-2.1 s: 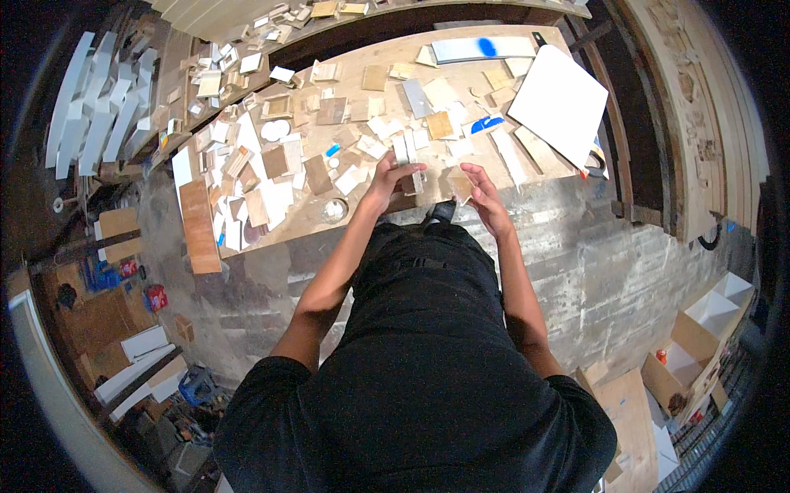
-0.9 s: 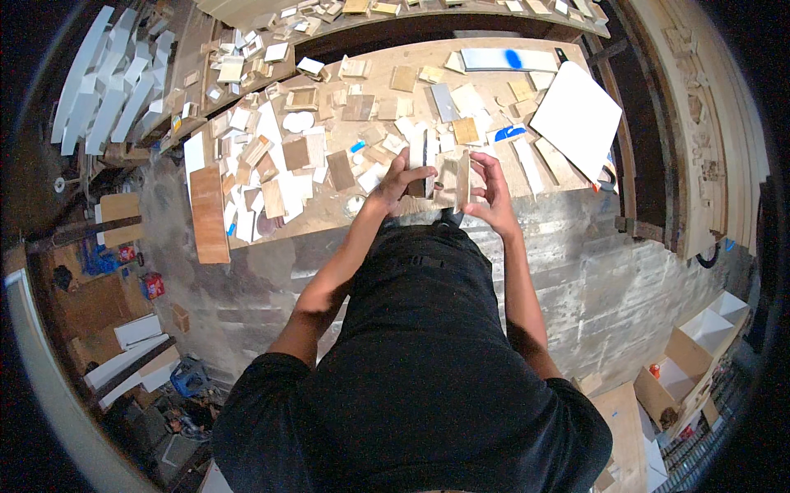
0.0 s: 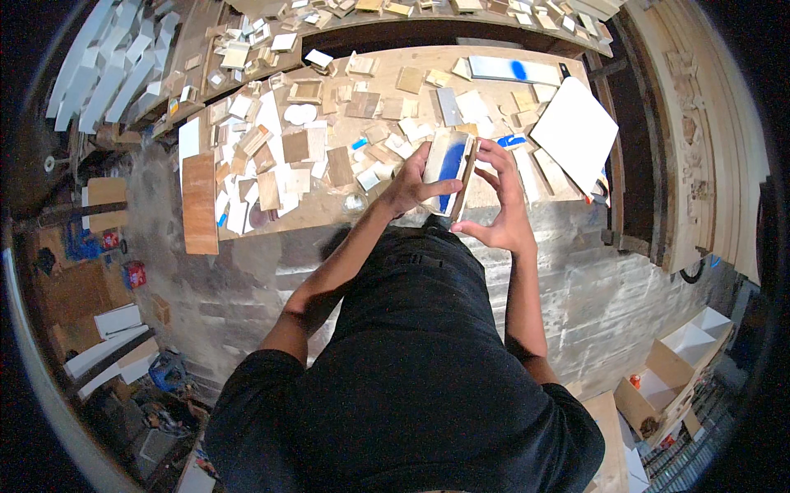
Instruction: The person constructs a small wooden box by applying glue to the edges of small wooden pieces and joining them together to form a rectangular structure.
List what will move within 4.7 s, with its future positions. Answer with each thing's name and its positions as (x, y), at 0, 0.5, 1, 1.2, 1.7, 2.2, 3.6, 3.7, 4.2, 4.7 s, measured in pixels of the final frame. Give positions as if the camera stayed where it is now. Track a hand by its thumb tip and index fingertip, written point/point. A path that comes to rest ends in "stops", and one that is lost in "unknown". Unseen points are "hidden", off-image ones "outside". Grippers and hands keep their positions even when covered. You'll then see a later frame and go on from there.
small wooden box with blue-painted base: (444, 171) (448, 171) (457, 174) stops
brown wooden side panel: (465, 180) (468, 178) (479, 178) (482, 179) (483, 178) (480, 179) (483, 171) (482, 171) (484, 172) (482, 178)
left hand: (460, 187)/(453, 147) (435, 148)/(448, 141) (434, 147)/(450, 138) (435, 148)/(452, 139) (440, 147)/(456, 143) (445, 146)/(455, 149) (437, 137)/(473, 144) (434, 152)/(469, 142) (438, 130)/(476, 144) (441, 131)/(477, 152)
right hand: (451, 227)/(478, 153) (453, 229)/(482, 150) (468, 233)/(499, 146) (471, 235)/(504, 145) (470, 234)/(504, 141) (465, 235)/(498, 144) (469, 219)/(496, 150) (468, 218)/(496, 150) (466, 223)/(501, 145) (464, 231)/(488, 154)

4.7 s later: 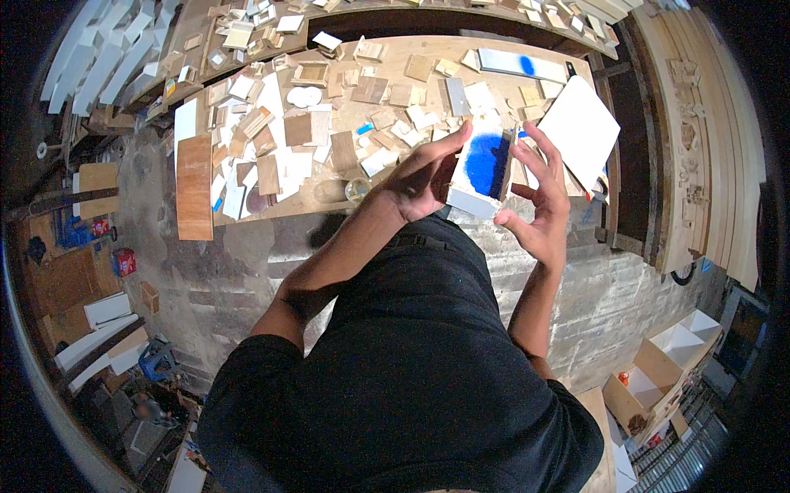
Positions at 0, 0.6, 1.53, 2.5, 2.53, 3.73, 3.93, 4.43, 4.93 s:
small wooden box with blue-painted base: (480, 166) (484, 170) (498, 177) (491, 173) (491, 173) (482, 162) (481, 161) (477, 162) (470, 148)
brown wooden side panel: (506, 166) (512, 170) (526, 182) (518, 175) (518, 175) (509, 161) (509, 160) (500, 167) (494, 165)
left hand: (466, 117)/(497, 141) (464, 122)/(498, 143) (487, 139)/(502, 136) (469, 120)/(509, 134) (467, 119)/(508, 133) (451, 104)/(507, 124) (448, 102)/(504, 126) (458, 112)/(500, 133) (464, 131)/(478, 129)
right hand: (487, 219)/(512, 143) (492, 222)/(516, 146) (506, 231)/(532, 164) (502, 224)/(528, 155) (501, 224)/(528, 155) (482, 214)/(520, 141) (485, 215)/(518, 143) (522, 178)/(526, 136) (468, 198)/(503, 140)

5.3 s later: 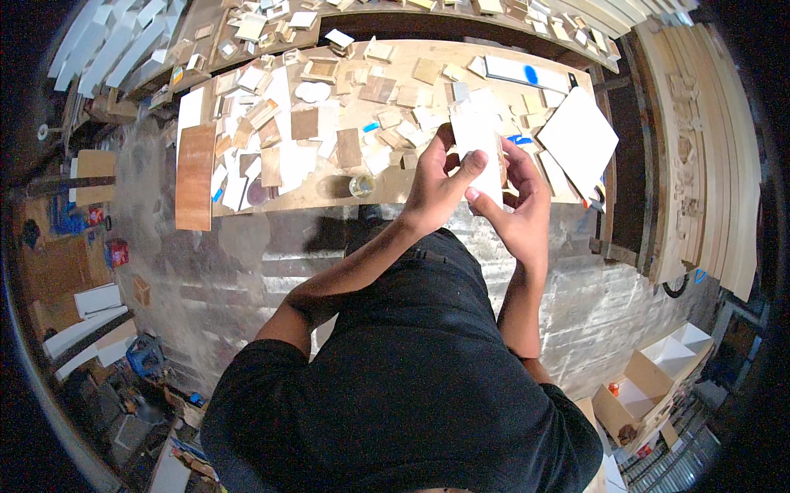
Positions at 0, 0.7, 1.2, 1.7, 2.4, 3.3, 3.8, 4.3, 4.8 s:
small wooden box with blue-painted base: (478, 145) (484, 173) (474, 174) (444, 193) (442, 232) (448, 226) (451, 216) (460, 215) (462, 217)
brown wooden side panel: hidden hidden hidden (465, 200) (458, 245) (463, 239) (466, 234) (476, 232) (479, 233)
left hand: (483, 151)/(474, 127) (482, 196)/(482, 165) (465, 180)/(465, 173) (425, 158)/(451, 175) (440, 186)/(448, 218) (432, 193)/(451, 201) (441, 203)/(460, 196) (451, 208)/(468, 198) (449, 192)/(473, 199)
right hand: (467, 192)/(497, 142) (463, 217)/(499, 152) (451, 209)/(483, 162) (492, 173)/(474, 170) (466, 181)/(458, 177) (484, 181)/(462, 171) (497, 222)/(460, 166) (502, 215)/(467, 166) (503, 213)/(466, 165)

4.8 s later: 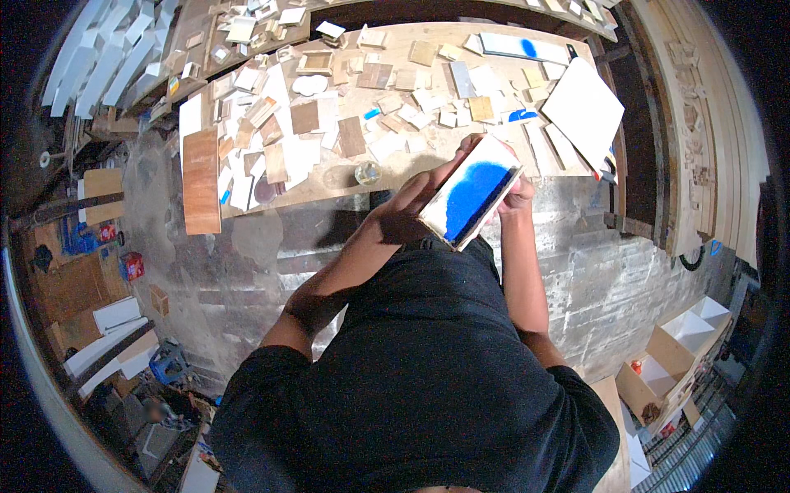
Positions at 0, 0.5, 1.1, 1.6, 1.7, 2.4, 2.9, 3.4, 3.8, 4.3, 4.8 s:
small wooden box with blue-painted base: (470, 195) (473, 193) (462, 155) (468, 151) (468, 150) (456, 142) (454, 157) (472, 151) (484, 146) (498, 137) (478, 135)
brown wooden side panel: (489, 210) (491, 207) (485, 153) (490, 151) (490, 151) (479, 138) (475, 156) (492, 147) (504, 140) (520, 133) (499, 132)
small thin white strip: hidden hidden hidden hidden hidden hidden (550, 173) (540, 168) (542, 166) (528, 132) (504, 114)
left hand: (454, 169)/(481, 176) (453, 167)/(482, 167) (427, 122)/(471, 128) (431, 115)/(473, 119) (431, 116)/(472, 118) (415, 111)/(462, 113) (416, 125)/(459, 134) (431, 131)/(471, 133) (438, 132)/(479, 127) (460, 125)/(481, 121) (442, 111)/(476, 114)
right hand: (512, 187)/(469, 141) (505, 187)/(479, 144) (501, 193)/(494, 110) (475, 222)/(494, 103) (475, 222)/(494, 104) (483, 210)/(498, 109) (539, 166)/(546, 165) (532, 166)/(543, 158) (532, 162)/(544, 157) (533, 125)/(526, 125) (503, 118)/(495, 108)

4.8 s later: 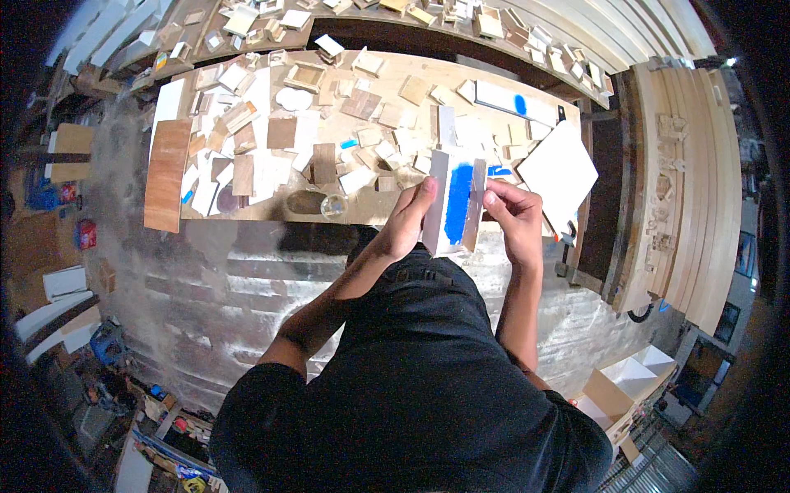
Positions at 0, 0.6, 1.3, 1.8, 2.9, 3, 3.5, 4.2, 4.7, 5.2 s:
small wooden box with blue-painted base: (454, 205) (464, 209) (536, 191) (543, 205) (562, 193) (566, 191) (574, 169) (607, 203) (617, 205) (618, 198)
brown wooden side panel: (475, 206) (483, 210) (547, 185) (554, 197) (574, 185) (578, 181) (585, 155) (620, 189) (628, 191) (629, 183)
large white board with rounded corner: (558, 174) (558, 174) (548, 174) (536, 172) (580, 185) (592, 179) (616, 138) (606, 159) stops
left hand: (425, 176)/(457, 181) (440, 183)/(465, 192) (518, 182)/(527, 178) (524, 200)/(536, 187) (545, 190)/(555, 172) (553, 196)/(553, 171) (579, 204)/(559, 169) (599, 233)/(615, 184) (613, 243)/(620, 184) (615, 235)/(622, 183)
right hand: (483, 193)/(477, 180) (492, 196)/(483, 191) (584, 176)/(592, 175) (568, 164)/(579, 156) (626, 196)/(622, 188) (639, 205)/(634, 196) (637, 215)/(629, 203) (618, 220)/(609, 204) stops

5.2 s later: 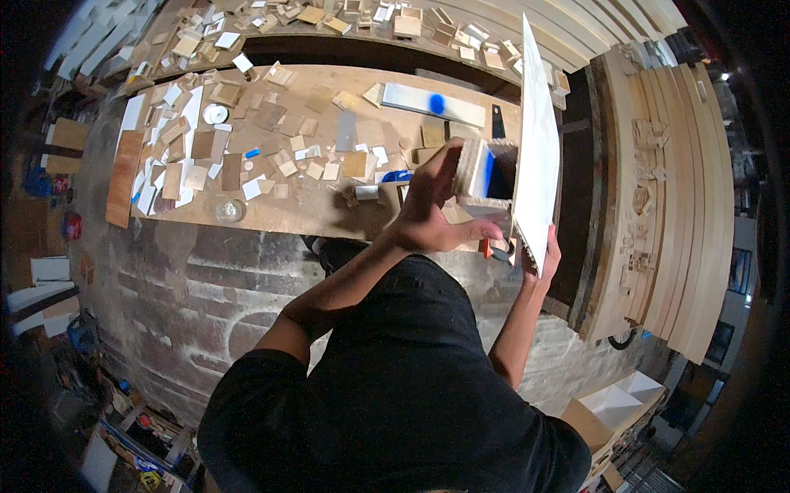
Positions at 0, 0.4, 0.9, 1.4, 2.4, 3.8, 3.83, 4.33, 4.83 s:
small wooden box with blue-painted base: (486, 179) (471, 166) (467, 164) (465, 165) (482, 192) stops
brown wooden side panel: (504, 155) (477, 132) (487, 139) (485, 142) (500, 163) (497, 162) (497, 163) (504, 167) (505, 163)
left hand: (498, 236)/(481, 153) (488, 217)/(470, 155) (477, 191)/(464, 152) (475, 189)/(462, 155) (498, 254)/(478, 161) (496, 250)/(477, 163) (496, 251)/(478, 164) (499, 251)/(484, 165) (491, 241)/(479, 167)
right hand: (553, 228)/(541, 213) (557, 229)/(545, 219) (561, 231)/(548, 220) (566, 232)/(555, 223) stops

